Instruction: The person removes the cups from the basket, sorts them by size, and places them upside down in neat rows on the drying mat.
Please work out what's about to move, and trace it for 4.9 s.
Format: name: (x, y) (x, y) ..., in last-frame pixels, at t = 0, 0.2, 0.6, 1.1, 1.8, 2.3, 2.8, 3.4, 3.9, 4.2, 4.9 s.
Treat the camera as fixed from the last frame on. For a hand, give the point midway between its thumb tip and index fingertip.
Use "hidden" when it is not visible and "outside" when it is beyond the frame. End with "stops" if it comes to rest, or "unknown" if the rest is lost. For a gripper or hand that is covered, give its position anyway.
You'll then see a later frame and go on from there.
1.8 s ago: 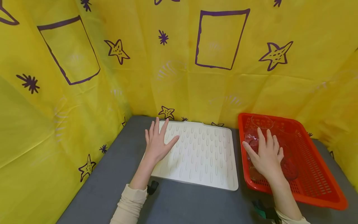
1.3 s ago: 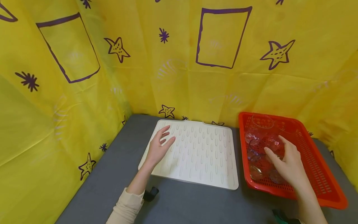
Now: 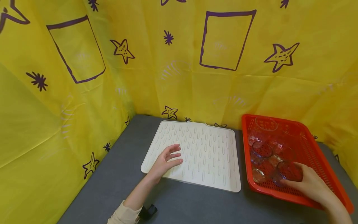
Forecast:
blue-gray glass cup: (286, 174) (286, 174) (286, 174) (293, 170) (267, 152) (231, 152) (211, 156) (203, 160) (202, 160) (198, 158) (200, 157)
left hand: (179, 153) (179, 154) (179, 155) (180, 156) (181, 154) (187, 154) (196, 158) (200, 161) (199, 161) (196, 158) (196, 158)
right hand: (288, 172) (289, 171) (289, 171) (293, 166) (270, 148) (230, 149) (209, 154) (201, 158) (200, 159) (204, 159) (201, 161)

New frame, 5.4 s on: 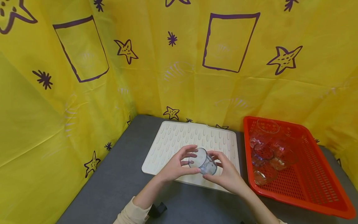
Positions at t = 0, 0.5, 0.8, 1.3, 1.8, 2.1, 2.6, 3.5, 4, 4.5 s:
blue-gray glass cup: (202, 162) (203, 165) (204, 162) (203, 157) (199, 154) (195, 144) (184, 133) (177, 127) stops
left hand: (197, 158) (198, 162) (195, 157) (192, 153) (184, 149) (165, 142) (156, 147) (157, 149) stops
right hand: (203, 166) (202, 169) (203, 163) (205, 157) (201, 153) (197, 144) (184, 131) (175, 125) (176, 125) (188, 129)

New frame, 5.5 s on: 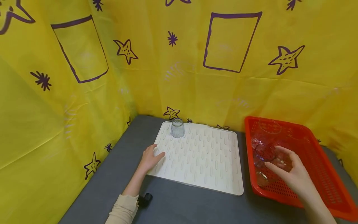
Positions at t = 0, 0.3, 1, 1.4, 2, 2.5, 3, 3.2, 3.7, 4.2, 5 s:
pale green glass cup: (266, 177) (266, 177) (268, 175) (268, 175) (273, 171) (274, 160) (244, 159) (234, 161) (217, 167) (213, 170) (211, 166)
left hand: (157, 150) (157, 151) (157, 151) (157, 151) (158, 150) (166, 147) (189, 154) (198, 159) (209, 169) (211, 170) (206, 164)
right hand: (271, 157) (275, 166) (269, 173) (269, 172) (275, 168) (277, 158) (246, 156) (234, 158) (216, 167) (212, 169) (213, 169)

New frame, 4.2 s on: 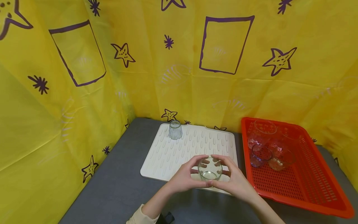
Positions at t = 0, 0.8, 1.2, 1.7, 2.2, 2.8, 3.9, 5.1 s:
pale green glass cup: (210, 170) (208, 166) (210, 168) (209, 171) (209, 166) (205, 164) (198, 136) (190, 133)
left hand: (208, 170) (203, 164) (201, 165) (201, 169) (199, 164) (194, 159) (150, 153) (152, 156)
right hand: (209, 169) (210, 169) (210, 174) (209, 175) (212, 167) (209, 164) (198, 134) (189, 130)

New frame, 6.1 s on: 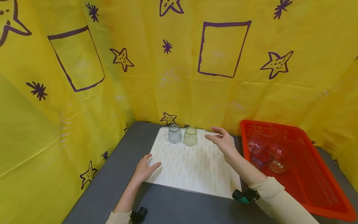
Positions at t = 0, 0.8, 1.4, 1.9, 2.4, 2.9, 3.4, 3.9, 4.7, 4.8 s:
pale green glass cup: (281, 164) (281, 164) (281, 164) (283, 163) (285, 163) (286, 163) (286, 159) (265, 157) (227, 161) (224, 162)
left hand: (152, 160) (152, 161) (152, 161) (152, 161) (152, 161) (153, 161) (153, 161) (159, 158) (191, 164) (194, 165)
right hand: (208, 132) (266, 142) (287, 154) unknown

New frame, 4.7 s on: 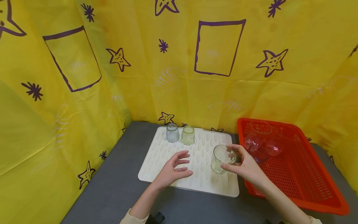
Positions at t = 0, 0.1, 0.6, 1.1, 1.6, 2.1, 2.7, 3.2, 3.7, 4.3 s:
pale green glass cup: (223, 159) (220, 160) (208, 164) (205, 167) (201, 164) (203, 162) (204, 166) (204, 170) (203, 166) (200, 163)
left hand: (188, 162) (191, 163) (200, 166) (203, 167) (199, 163) (198, 161) (195, 164) (197, 167) (192, 163) (186, 161)
right hand: (223, 156) (220, 158) (207, 163) (203, 166) (207, 165) (203, 167) (205, 171) (204, 175) (205, 166) (203, 163)

